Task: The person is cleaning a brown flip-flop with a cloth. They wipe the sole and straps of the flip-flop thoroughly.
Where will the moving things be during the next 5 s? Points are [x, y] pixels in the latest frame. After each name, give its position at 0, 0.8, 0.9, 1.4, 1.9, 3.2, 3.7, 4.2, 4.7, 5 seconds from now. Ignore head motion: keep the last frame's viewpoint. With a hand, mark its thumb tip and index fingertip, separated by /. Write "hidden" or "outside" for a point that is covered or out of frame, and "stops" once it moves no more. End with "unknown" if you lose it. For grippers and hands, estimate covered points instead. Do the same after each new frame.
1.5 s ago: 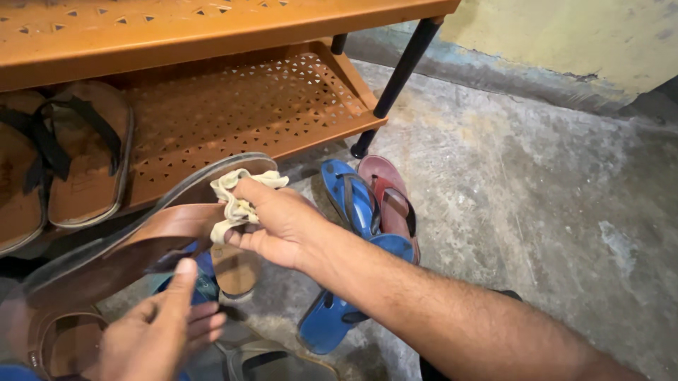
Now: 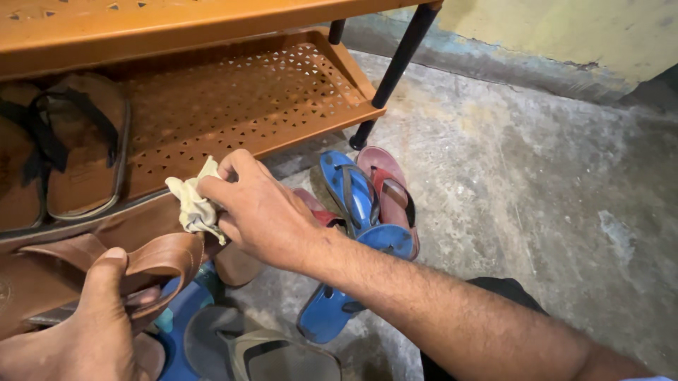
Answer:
brown flip-flop with wide brown strap: [95, 259] [88, 253] [93, 249] [106, 248] [108, 237] [93, 258] [95, 263] [113, 261] [102, 263] [81, 252]
cream cleaning cloth: [198, 203] [209, 221] [232, 218] [177, 228] [180, 230] [198, 233] [181, 226] [162, 243] [167, 247] [231, 223]
left hand: [112, 248]/[95, 282] [105, 259]/[69, 294] [84, 266]/[33, 304] [150, 258]/[70, 272] [155, 251]/[86, 262] [128, 256]/[61, 259] [138, 258]/[68, 263] [161, 267]/[87, 281] [142, 267]/[73, 271] [52, 251]/[82, 258]
right hand: [218, 222]/[201, 194] [228, 215]/[207, 200] [240, 207]/[227, 191] [201, 243]/[173, 229] [196, 238]/[185, 226] [223, 236]/[181, 224] [207, 248]/[180, 235] [180, 257]/[161, 244] [186, 251]/[166, 235] [238, 202]/[224, 187]

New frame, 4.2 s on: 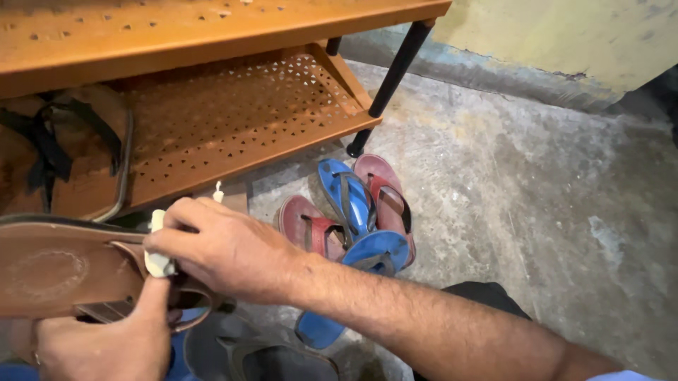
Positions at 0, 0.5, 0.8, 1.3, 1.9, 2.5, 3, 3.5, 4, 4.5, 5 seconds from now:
brown flip-flop with wide brown strap: [111, 267] [101, 269] [78, 258] [96, 251] [110, 265] [118, 260] [187, 234] [174, 278] [164, 286] [196, 291] [186, 273]
cream cleaning cloth: [162, 249] [167, 253] [229, 229] [184, 222] [190, 235] [153, 245] [166, 247] [179, 251] [194, 255] [147, 253] [161, 234]
left hand: [159, 273]/[85, 288] [141, 273]/[73, 277] [50, 258]/[79, 265] [81, 254]/[92, 249] [97, 259]/[110, 258] [112, 265]/[140, 263] [163, 263]/[151, 276] [165, 259]/[170, 265] [145, 270]/[160, 264] [184, 268]/[185, 265] [190, 269]/[195, 275]
right hand: [179, 263]/[161, 250] [185, 256]/[165, 241] [236, 208]/[222, 194] [187, 230]/[192, 213] [188, 237]/[196, 224] [185, 236]/[166, 220] [190, 252]/[181, 245] [197, 268]/[180, 262] [187, 266]/[186, 255] [171, 247]/[151, 233] [154, 254]/[157, 223]

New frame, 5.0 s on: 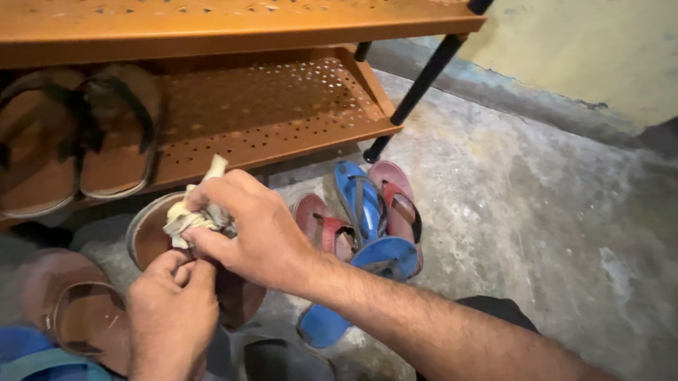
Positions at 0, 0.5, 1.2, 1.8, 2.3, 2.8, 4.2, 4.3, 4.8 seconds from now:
brown flip-flop with wide brown strap: [207, 259] [168, 245] [212, 258] [163, 256] [143, 249] [152, 241] [157, 239] stops
cream cleaning cloth: [196, 217] [220, 209] [186, 213] [228, 213] [223, 245] [207, 243] [207, 251] [208, 247] [205, 255]
left hand: [212, 256]/[215, 263] [158, 226]/[167, 228] [209, 237]/[214, 254] [153, 242]/[165, 237] [129, 245]/[140, 229] [162, 229]/[162, 225] [162, 232]/[159, 229] [160, 234]/[156, 225] [162, 236]/[160, 232]
right hand: [187, 235]/[193, 206] [229, 227]/[213, 210] [208, 226]/[194, 210] [248, 210]/[242, 193] [223, 260]/[228, 242] [220, 257]/[212, 236] [229, 259]/[192, 244] [236, 258]/[199, 245] [224, 264]/[191, 246]

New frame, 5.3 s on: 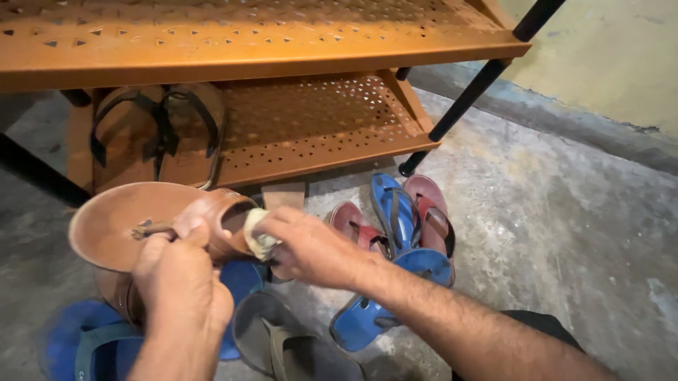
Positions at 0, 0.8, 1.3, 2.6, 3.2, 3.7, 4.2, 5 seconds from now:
brown flip-flop with wide brown strap: [196, 224] [209, 226] [203, 227] [193, 224] [178, 222] [189, 222] [204, 228] [206, 230]
cream cleaning cloth: [260, 235] [257, 231] [251, 234] [276, 221] [278, 236] [270, 219] [251, 241] [263, 248]
left hand: [196, 220]/[193, 215] [211, 223]/[208, 215] [204, 223]/[204, 215] [186, 217]/[186, 206] [172, 218]/[171, 203] [182, 219]/[178, 204] [203, 227]/[202, 217] [210, 227]/[209, 217]
right hand: [284, 253]/[258, 235] [282, 249]/[263, 233] [272, 250]/[256, 237] [294, 202]/[293, 188] [300, 260]/[265, 224] [277, 230]/[266, 199] [266, 245]/[248, 222] [270, 257]/[241, 236]

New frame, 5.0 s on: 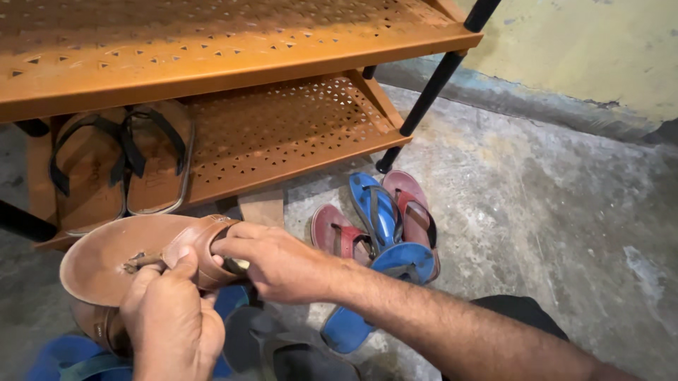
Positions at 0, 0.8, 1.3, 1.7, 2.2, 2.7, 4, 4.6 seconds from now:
brown flip-flop with wide brown strap: [180, 251] [152, 243] [175, 238] [189, 243] [200, 248] [245, 252] [201, 247] [193, 241]
cream cleaning cloth: [239, 262] [271, 244] [263, 192] [259, 221] [264, 230] [227, 203] [222, 230] [255, 225]
left hand: [183, 248]/[182, 238] [154, 245]/[155, 230] [174, 244]/[173, 227] [191, 245]/[196, 236] [199, 252]/[208, 235] [248, 256]/[257, 255] [210, 250]/[214, 235] [191, 241]/[201, 226]
right hand: [248, 271]/[215, 253] [269, 243]/[264, 231] [274, 189]/[267, 173] [260, 213]/[248, 197] [265, 222]/[246, 204] [248, 214]/[219, 199] [236, 242]/[212, 223] [251, 219]/[245, 206]

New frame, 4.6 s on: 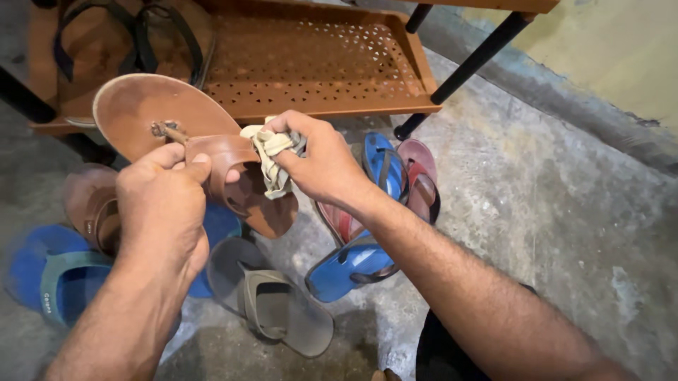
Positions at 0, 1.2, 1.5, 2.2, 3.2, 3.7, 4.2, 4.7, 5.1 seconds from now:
brown flip-flop with wide brown strap: [207, 157] [192, 157] [167, 151] [181, 150] [175, 159] [184, 150] [237, 173] [239, 180] [245, 144]
cream cleaning cloth: [273, 157] [289, 171] [296, 159] [299, 164] [256, 171] [252, 159] [283, 158] [269, 199] [273, 171]
left hand: [206, 156]/[218, 143] [184, 163]/[189, 142] [142, 157]/[146, 138] [174, 159]/[173, 139] [172, 161]/[181, 143] [128, 123]/[188, 133] [209, 143]/[260, 163] [240, 157]/[229, 181] [187, 147]/[194, 173]
right hand: [271, 149]/[267, 134] [290, 166]/[283, 151] [299, 155]/[301, 137] [304, 159]/[306, 134] [261, 193]/[254, 162] [258, 190]/[255, 159] [285, 155]/[281, 135] [242, 187]/[240, 179] [267, 145]/[255, 139]

